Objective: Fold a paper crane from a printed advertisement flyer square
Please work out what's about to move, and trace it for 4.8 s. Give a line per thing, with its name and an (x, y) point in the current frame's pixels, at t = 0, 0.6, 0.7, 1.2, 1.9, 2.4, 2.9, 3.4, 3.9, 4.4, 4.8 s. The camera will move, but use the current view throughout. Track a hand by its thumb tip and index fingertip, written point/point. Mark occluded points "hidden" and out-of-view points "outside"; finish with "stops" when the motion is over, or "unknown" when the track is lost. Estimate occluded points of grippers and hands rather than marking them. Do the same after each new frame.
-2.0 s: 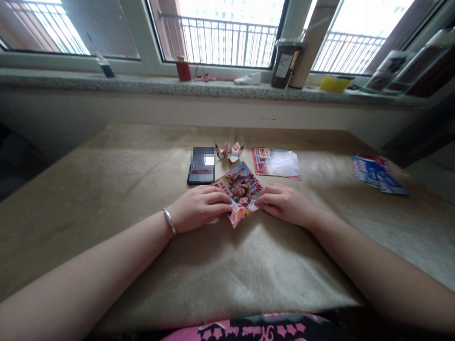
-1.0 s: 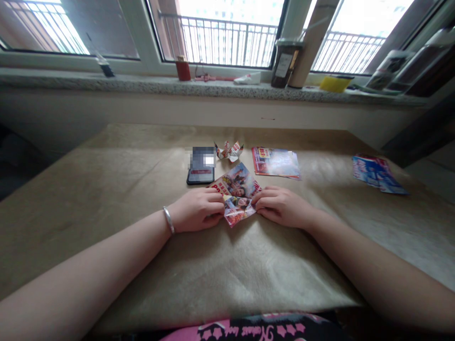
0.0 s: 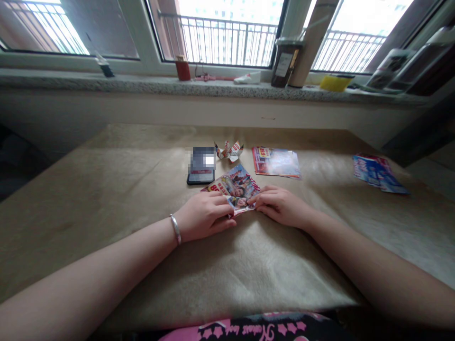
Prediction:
left hand: (235, 222)/(231, 218) (226, 201)/(226, 202) (226, 201)/(224, 202) (227, 203)/(225, 204) (224, 197)/(223, 199) (225, 196)/(223, 197) (226, 197)/(225, 198) (229, 204)/(224, 203) (234, 209)/(234, 205) stops
right hand: (258, 208)/(254, 212) (258, 205)/(254, 205) (258, 206)/(252, 205) (258, 202)/(248, 205) (257, 202)/(248, 202) (255, 202)/(249, 203) (255, 203)/(248, 203) (257, 202)/(244, 201) (257, 202)/(243, 201) (256, 203)/(251, 203) (256, 203)/(252, 204)

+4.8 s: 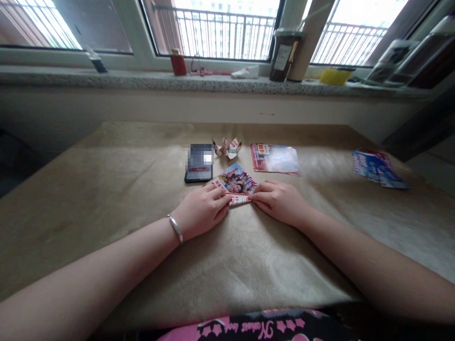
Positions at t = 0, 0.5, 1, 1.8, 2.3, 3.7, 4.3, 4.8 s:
left hand: (230, 207)/(232, 203) (231, 209)/(236, 200) (231, 209)/(237, 202) (232, 209)/(237, 201) (234, 221)/(240, 201) (236, 222)/(245, 202) stops
right hand: (255, 201)/(250, 202) (255, 200)/(252, 201) (256, 200)/(255, 203) (257, 200)/(252, 201) (258, 199)/(254, 201) (253, 204)/(246, 205) (260, 200)/(254, 204) (266, 198)/(261, 203)

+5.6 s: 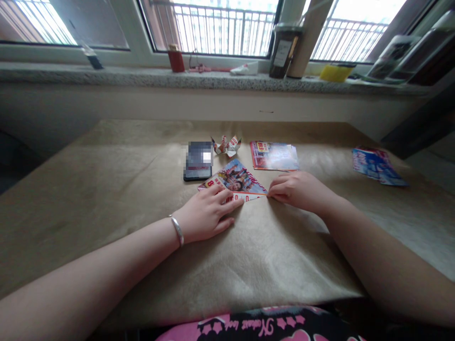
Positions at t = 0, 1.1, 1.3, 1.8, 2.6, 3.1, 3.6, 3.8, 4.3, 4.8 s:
left hand: (235, 221)/(244, 201) (234, 220)/(244, 201) (235, 221)/(244, 201) (234, 219)/(246, 200) (233, 214)/(240, 204) (226, 210)/(235, 206) (223, 208)/(229, 211) (222, 209)/(226, 211) (221, 211)/(222, 214) (218, 212)/(218, 215)
right hand: (273, 194)/(270, 200) (265, 194)/(261, 197) (260, 199)/(256, 203) (252, 201)/(245, 204) (253, 201)/(248, 205) stops

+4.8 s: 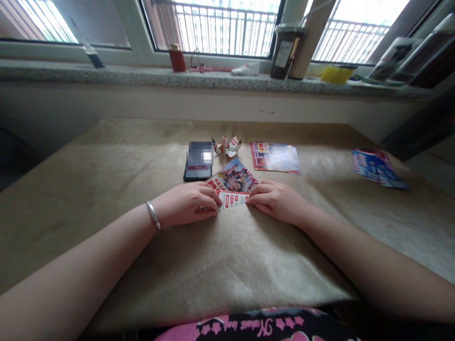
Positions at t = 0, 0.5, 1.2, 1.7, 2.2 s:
right hand: (253, 203)/(247, 206) (253, 205)/(242, 206) (260, 203)/(248, 205) (270, 195)/(263, 202) (275, 194)/(270, 201)

